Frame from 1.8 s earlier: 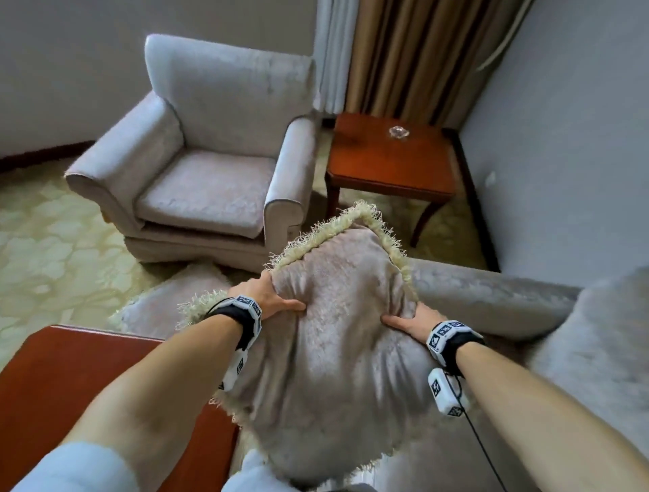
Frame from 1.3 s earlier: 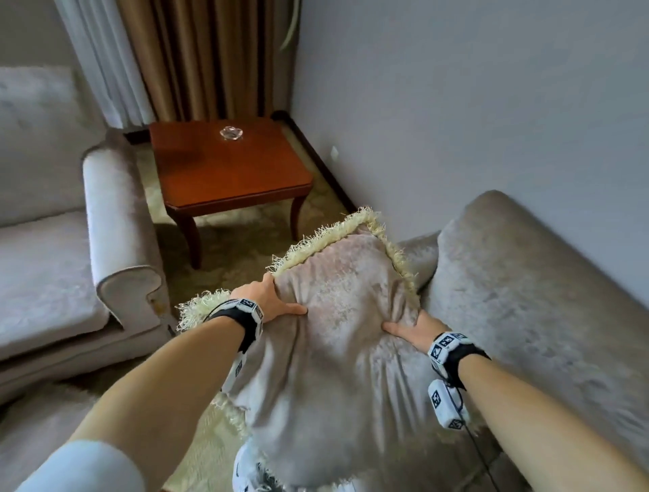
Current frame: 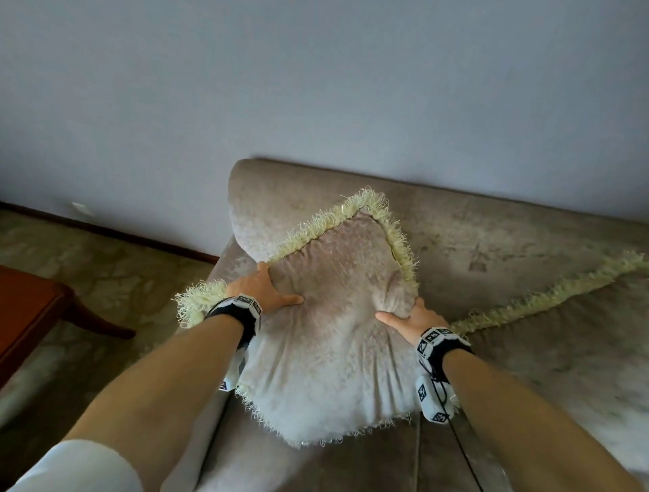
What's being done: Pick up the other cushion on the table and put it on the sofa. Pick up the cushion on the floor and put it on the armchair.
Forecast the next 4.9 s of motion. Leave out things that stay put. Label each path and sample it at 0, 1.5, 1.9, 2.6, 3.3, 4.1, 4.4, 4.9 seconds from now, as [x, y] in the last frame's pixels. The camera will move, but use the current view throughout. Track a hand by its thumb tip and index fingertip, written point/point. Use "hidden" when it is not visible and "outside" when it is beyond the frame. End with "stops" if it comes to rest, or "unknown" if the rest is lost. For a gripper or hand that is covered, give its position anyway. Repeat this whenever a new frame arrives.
left hand: [306, 299]/[267, 269] [298, 274]/[278, 248] [187, 304]/[155, 278] outside unknown
right hand: [377, 311]/[413, 307] [357, 286]/[369, 254] [271, 284]/[283, 250] outside outside unknown

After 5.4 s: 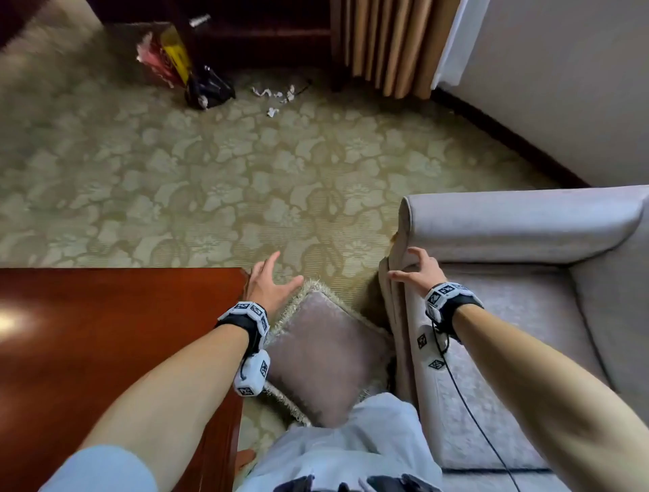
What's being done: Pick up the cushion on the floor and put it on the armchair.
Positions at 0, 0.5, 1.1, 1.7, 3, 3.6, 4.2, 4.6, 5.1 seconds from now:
mauve velvet fringed cushion: [327, 355] [327, 355] [327, 355] [327, 355] [328, 367] [334, 353] [349, 307] [397, 274] [516, 279]
left hand: [302, 276]/[279, 251] [306, 281]/[287, 268] [298, 314]/[283, 306] [308, 315]/[292, 307] [314, 340]/[291, 345] [321, 330]/[296, 330] [331, 289]/[305, 287] [386, 247]/[352, 241] [564, 241]/[516, 219]
right hand: [387, 276]/[408, 252] [367, 294]/[379, 277] [344, 327]/[359, 316] [339, 326]/[350, 314] [342, 350]/[360, 348] [352, 347]/[373, 348] [368, 309]/[393, 313] [426, 283]/[452, 292] [608, 298]/[635, 312]

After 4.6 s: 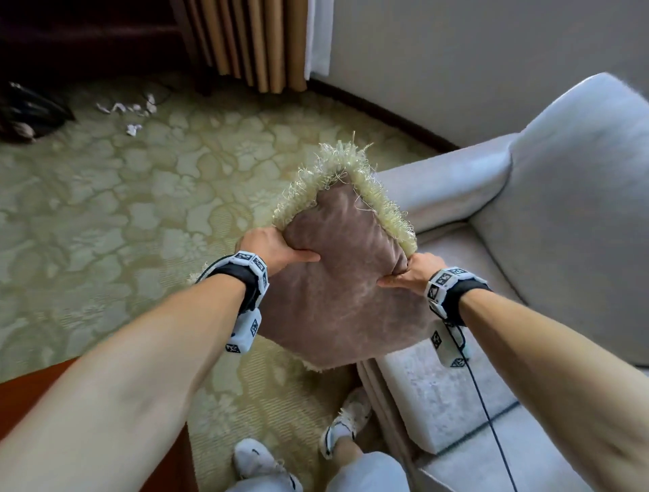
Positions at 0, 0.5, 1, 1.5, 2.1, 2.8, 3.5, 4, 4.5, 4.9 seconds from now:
mauve velvet fringed cushion: [337, 276] [480, 239] [588, 250] [573, 253] [571, 253] [568, 258] [558, 260] [554, 285] [552, 297] [565, 288]
left hand: [322, 256]/[280, 259] [495, 199]/[444, 188] [631, 207]/[582, 185] [628, 208]/[588, 188] [629, 210]/[588, 193] [608, 207]/[585, 186] [591, 204]/[571, 186] [588, 227]/[574, 222] [592, 255]/[573, 230] [614, 249]/[587, 225]
right hand: [376, 281]/[402, 281] [544, 243]/[563, 249] outside [643, 263]/outside [634, 264]/outside outside [622, 222]/[640, 208] [631, 272]/outside [643, 301]/outside outside

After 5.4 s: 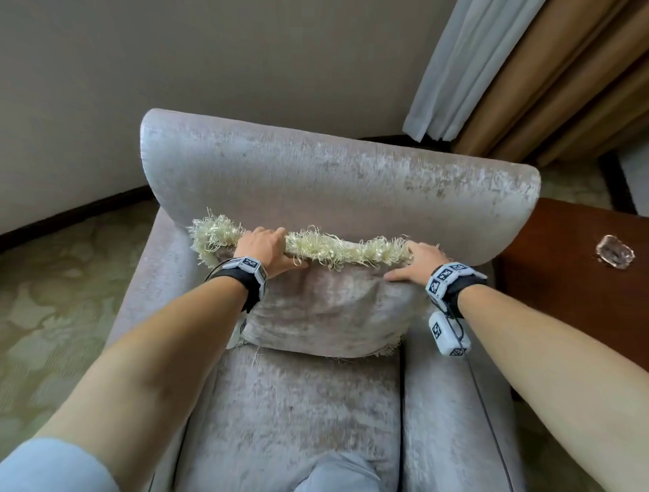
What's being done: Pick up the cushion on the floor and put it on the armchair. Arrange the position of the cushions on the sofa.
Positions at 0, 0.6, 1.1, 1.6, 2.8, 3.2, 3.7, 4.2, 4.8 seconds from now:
left hand: [306, 261]/[278, 245] [286, 254]/[265, 211] [301, 257]/[282, 223] [406, 327]/[393, 261] outside unknown
right hand: [381, 275]/[402, 248] [387, 252]/[403, 222] [384, 279]/[405, 248] [486, 380]/[545, 346] unknown

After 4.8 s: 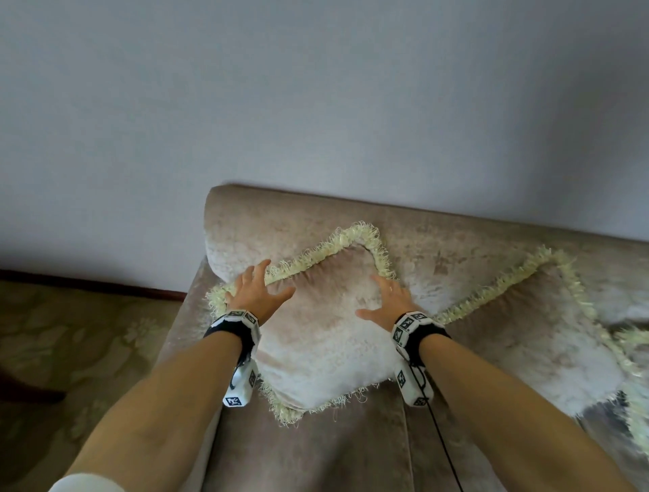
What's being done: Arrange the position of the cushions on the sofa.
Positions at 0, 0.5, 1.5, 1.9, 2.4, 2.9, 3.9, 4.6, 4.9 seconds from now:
beige velvet fringed cushion: [319, 323] [319, 328] [348, 366] [346, 365] [327, 360] [328, 337] [318, 334] stops
left hand: [294, 286]/[269, 260] [275, 287]/[247, 266] [319, 341]/[303, 326] [328, 326]/[312, 321] [312, 318]/[290, 311] [314, 293]/[301, 258] [496, 397]/[473, 344] [624, 440]/[582, 376] [591, 368]/[548, 323]
right hand: [357, 312]/[373, 274] [312, 280]/[308, 248] [361, 340]/[379, 309] [370, 339]/[397, 328] [357, 331]/[383, 320] [373, 317]/[383, 280] [567, 460]/[583, 397] outside [645, 414]/[648, 362]

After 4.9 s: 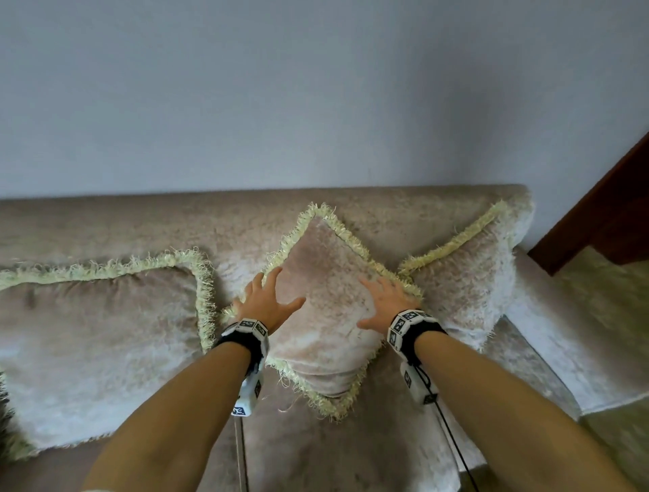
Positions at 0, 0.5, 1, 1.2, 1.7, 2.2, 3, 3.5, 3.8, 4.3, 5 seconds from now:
beige velvet fringed cushion: [322, 304] [322, 304] [315, 304] [315, 303] [334, 320] [352, 335] [337, 309] [328, 292] [326, 297] stops
left hand: [305, 296]/[280, 267] [285, 285]/[261, 267] [281, 284]/[257, 264] [285, 282]/[259, 269] [302, 291]/[284, 289] [341, 304]/[320, 309] [332, 271]/[307, 270] [308, 270]/[293, 245] [312, 250]/[301, 236] [346, 253]/[331, 227] [492, 293]/[469, 264]
right hand: [357, 321]/[362, 277] [329, 274]/[321, 247] [299, 260]/[286, 235] [302, 259]/[288, 235] [334, 275]/[333, 256] [366, 291]/[380, 289] [366, 270]/[381, 268] [379, 262]/[371, 238] [381, 263]/[375, 237] [408, 264]/[410, 235] [552, 315]/[549, 278]

